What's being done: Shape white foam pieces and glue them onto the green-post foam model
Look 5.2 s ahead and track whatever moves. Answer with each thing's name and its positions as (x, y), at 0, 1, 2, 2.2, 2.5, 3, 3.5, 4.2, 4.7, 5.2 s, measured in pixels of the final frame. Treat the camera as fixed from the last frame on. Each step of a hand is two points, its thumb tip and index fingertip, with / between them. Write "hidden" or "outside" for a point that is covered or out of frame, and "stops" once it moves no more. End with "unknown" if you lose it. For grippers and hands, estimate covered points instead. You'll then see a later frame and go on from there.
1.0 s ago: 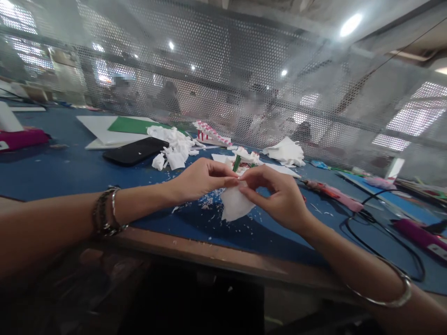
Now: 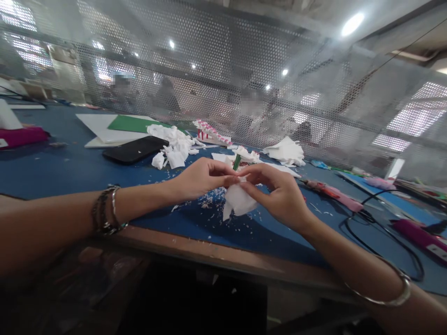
left hand: (240, 180)/(240, 185) (241, 185)/(239, 188) (239, 186)/(239, 190) (239, 187)/(241, 189) (241, 185)/(242, 185) (240, 178)/(244, 178) (239, 181)/(238, 179) (238, 176)/(237, 176) (239, 179)/(244, 178) (239, 178)/(240, 180)
right hand: (242, 186)/(236, 179) (244, 189)/(242, 189) (240, 187)/(242, 187) (241, 187)/(243, 186) (241, 185)/(243, 183) (244, 179)/(247, 183) (246, 181)/(245, 177) (250, 182)/(244, 183) (246, 180)/(243, 181) (245, 183)/(242, 185)

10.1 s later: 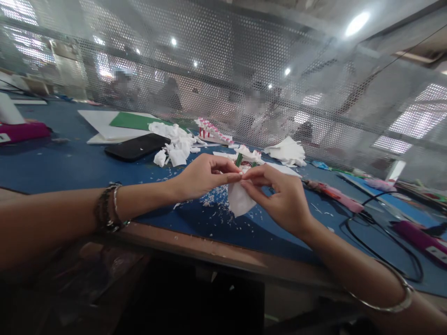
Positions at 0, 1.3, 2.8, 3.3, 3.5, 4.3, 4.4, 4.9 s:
thin white foam piece: (240, 196) (239, 198) (240, 196) (241, 198) (241, 199) (242, 194) (242, 195) (238, 187)
right hand: (243, 186)/(243, 181) (245, 187)/(242, 188) (247, 181)/(249, 182) (248, 183)/(251, 183) (247, 183)/(251, 184) (248, 180)/(248, 182) (247, 180)/(247, 182) (240, 186)/(246, 170)

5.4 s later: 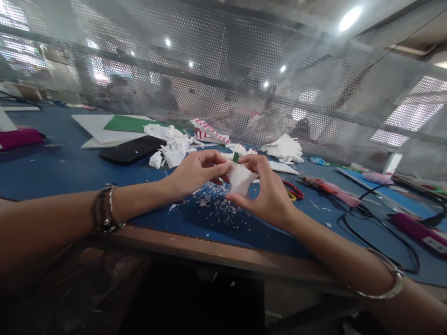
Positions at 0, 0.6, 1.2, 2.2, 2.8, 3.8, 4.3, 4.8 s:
thin white foam piece: (240, 179) (233, 169) (234, 196) (232, 201) (232, 199) (234, 199) (231, 201) (237, 201)
left hand: (234, 169)/(229, 173) (227, 159)/(222, 164) (236, 180)/(235, 182) (237, 183)/(233, 186) (235, 182)/(236, 185) (235, 181)/(231, 184) (230, 187)/(227, 190) (235, 187)/(234, 187)
right hand: (228, 193)/(237, 165) (252, 177)/(246, 174) (237, 184)/(230, 182) (238, 187)/(230, 182) (238, 185)/(231, 184) (238, 181)/(237, 182) (235, 186)/(238, 189) (236, 184)/(242, 186)

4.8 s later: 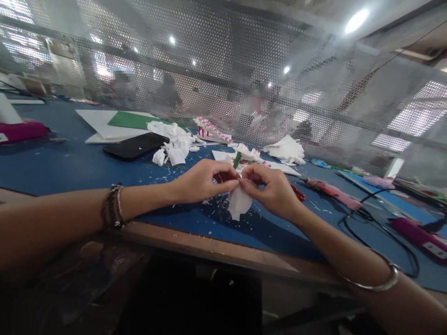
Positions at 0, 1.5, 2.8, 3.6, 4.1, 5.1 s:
thin white foam piece: (240, 200) (232, 187) (235, 188) (240, 182) (236, 165) (243, 190)
left hand: (238, 186)/(237, 186) (237, 174)/(241, 178) (241, 180)/(239, 180) (238, 169)/(234, 170) (230, 151)/(225, 154) (240, 178)/(244, 178)
right hand: (240, 183)/(245, 185) (243, 180)/(247, 182) (242, 181)/(246, 185) (247, 174)/(248, 173) (242, 188)/(239, 193) (248, 173)/(245, 167)

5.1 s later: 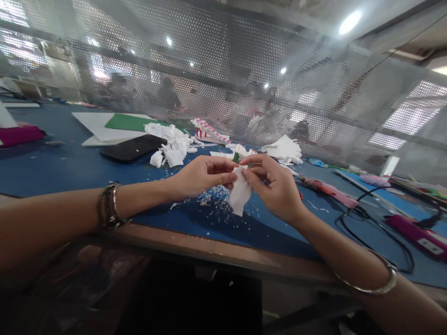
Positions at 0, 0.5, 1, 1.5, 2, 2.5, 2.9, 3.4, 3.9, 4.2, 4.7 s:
thin white foam piece: (240, 191) (238, 189) (235, 197) (232, 197) (231, 198) (231, 199) (233, 198) (231, 188) (230, 190) (233, 186) (235, 186)
left hand: (237, 179)/(240, 178) (237, 175)/(234, 175) (236, 179)/(231, 181) (234, 184)/(230, 185) (234, 184)/(231, 185) (234, 186)/(231, 189) (234, 183)/(236, 186) (237, 177)/(240, 178) (241, 179)/(239, 173) (242, 178)/(240, 179) (240, 178)/(240, 178)
right hand: (244, 173)/(241, 168) (246, 174)/(245, 176) (239, 186)/(236, 182) (241, 189)/(237, 187) (237, 186)/(236, 184) (239, 187)/(237, 190) (235, 183)/(238, 185) (242, 178)/(244, 179) (239, 183)/(247, 185) (240, 184)/(245, 188) (243, 180)/(244, 180)

